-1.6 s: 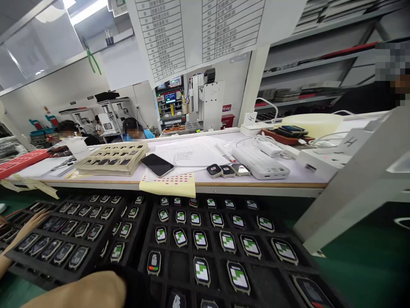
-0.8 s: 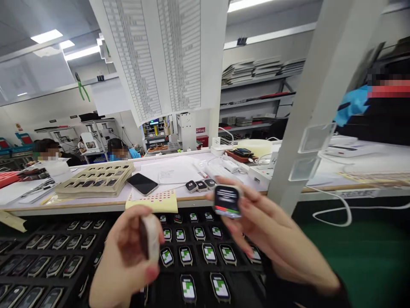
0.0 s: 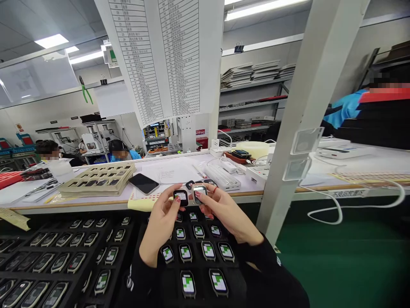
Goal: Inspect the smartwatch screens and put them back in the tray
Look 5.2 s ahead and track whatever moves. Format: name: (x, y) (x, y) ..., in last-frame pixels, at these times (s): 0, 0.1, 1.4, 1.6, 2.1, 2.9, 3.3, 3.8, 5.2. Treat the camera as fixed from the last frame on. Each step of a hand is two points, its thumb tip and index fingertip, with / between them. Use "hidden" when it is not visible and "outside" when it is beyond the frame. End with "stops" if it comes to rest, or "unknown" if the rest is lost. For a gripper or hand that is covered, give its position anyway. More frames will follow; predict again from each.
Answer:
silver smartwatch body: (181, 198) (179, 196) (168, 175) (169, 175) (169, 180) (166, 184) (166, 185) (166, 186) (172, 202)
silver smartwatch body: (200, 193) (200, 195) (188, 176) (189, 177) (192, 181) (192, 185) (191, 186) (192, 187) (196, 212)
left hand: (181, 197)/(181, 184) (183, 199)/(180, 184) (175, 181)/(170, 167) (175, 182)/(170, 167) (175, 188)/(171, 172) (173, 192)/(169, 175) (173, 192)/(169, 176) (173, 193)/(169, 177) (179, 212)/(174, 189)
right hand: (195, 191)/(192, 189) (199, 186)/(193, 188) (188, 175)/(185, 172) (191, 183)/(186, 172) (195, 191)/(189, 175) (196, 197)/(188, 177) (195, 196)/(188, 179) (195, 197)/(187, 180) (195, 219)/(188, 199)

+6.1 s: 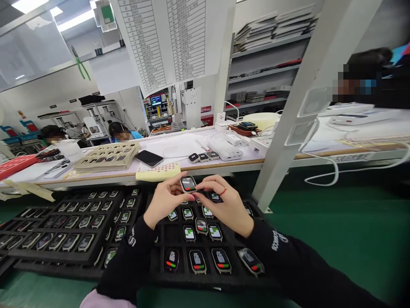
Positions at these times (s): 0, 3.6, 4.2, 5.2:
silver smartwatch body: (188, 184) (176, 152) (220, 216) (220, 217)
left hand: (195, 197)/(188, 172) (181, 158)/(178, 145) (223, 231)/(223, 198) (227, 232)/(223, 199)
right hand: (199, 190)/(196, 189) (222, 242)/(216, 247) (227, 211)/(230, 217) (228, 210)/(232, 219)

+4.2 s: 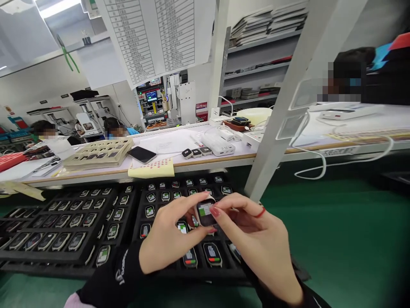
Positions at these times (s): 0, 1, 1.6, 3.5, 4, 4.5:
silver smartwatch body: (193, 221) (193, 221) hidden (193, 219) (193, 213) (185, 205)
left hand: (211, 227)/(210, 194) (214, 228)/(210, 195) (206, 236)/(206, 199) (196, 234)/(197, 210) (196, 221)/(195, 207) (191, 215)/(186, 195)
right hand: (214, 207)/(216, 213) (214, 206)/(218, 216) (205, 210)/(189, 204) unknown

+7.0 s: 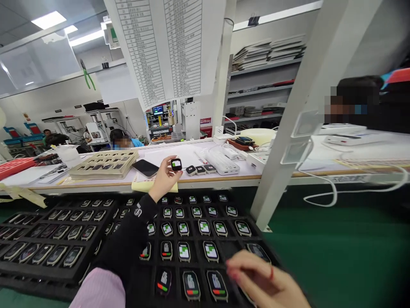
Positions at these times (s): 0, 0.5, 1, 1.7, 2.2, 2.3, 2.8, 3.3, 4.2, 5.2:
silver smartwatch body: (176, 164) (210, 243) (214, 253) (211, 252) (214, 251) (215, 250) (217, 241) (238, 250) hidden hidden
silver smartwatch body: (184, 251) (184, 251) (184, 251) (184, 251) (184, 251) (184, 251) (184, 251) (186, 251) (189, 252) (189, 238)
left hand: (183, 172)/(177, 157) (220, 265)/(214, 228) (223, 276)/(217, 237) (219, 279)/(210, 234) (219, 272)/(214, 233) (220, 270)/(217, 232) (220, 254)/(219, 223) (247, 275)/(236, 238) (189, 240)/(192, 245) (196, 247)/(194, 226)
right hand: (229, 271)/(227, 270) (221, 238)/(224, 245) (224, 251)/(227, 260) (228, 246)/(218, 247) (215, 261)/(201, 231) (222, 260)/(205, 233) (233, 243)/(217, 224) (267, 239)/(256, 228) (212, 240)/(208, 246) (198, 245)/(196, 242)

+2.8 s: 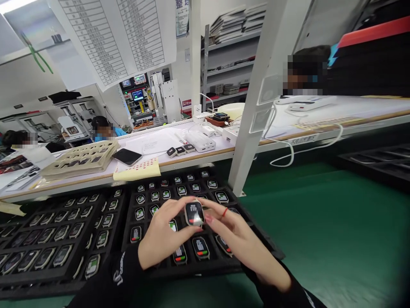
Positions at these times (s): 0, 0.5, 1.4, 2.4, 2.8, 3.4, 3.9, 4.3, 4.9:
silver smartwatch body: (194, 214) (217, 217) hidden hidden hidden hidden hidden hidden hidden
silver smartwatch body: (172, 226) (173, 226) (175, 227) (172, 215) (174, 214) (178, 218) (177, 219) (171, 221) (169, 225)
left hand: (197, 224)/(194, 197) (224, 235)/(215, 207) (174, 218)/(178, 222) (178, 222)/(177, 205) (179, 219)/(179, 207) (179, 223)/(187, 213) (187, 232)/(181, 209) (178, 233)/(175, 211) (177, 239)/(174, 215)
right hand: (205, 212)/(194, 199) (236, 203)/(228, 195) (194, 213)/(192, 219) (180, 220)/(179, 218) (181, 219)/(180, 219) (185, 217)/(186, 219) (194, 212)/(187, 204) (195, 210)/(197, 219) (197, 212)/(192, 220)

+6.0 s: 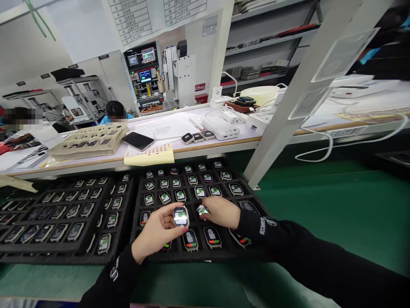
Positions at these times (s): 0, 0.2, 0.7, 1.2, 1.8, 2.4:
silver smartwatch body: (181, 216) (178, 216) (183, 211) (185, 207) stops
left hand: (189, 229)/(184, 205) (186, 230)/(181, 205) (191, 221)/(185, 201) (190, 211)/(187, 197) (186, 206)/(190, 197) (191, 206)/(190, 199)
right hand: (203, 215)/(204, 211) (201, 214)/(203, 212) (195, 206)/(194, 206) (195, 205)/(192, 199) (200, 202)/(195, 200) (201, 204)/(193, 198)

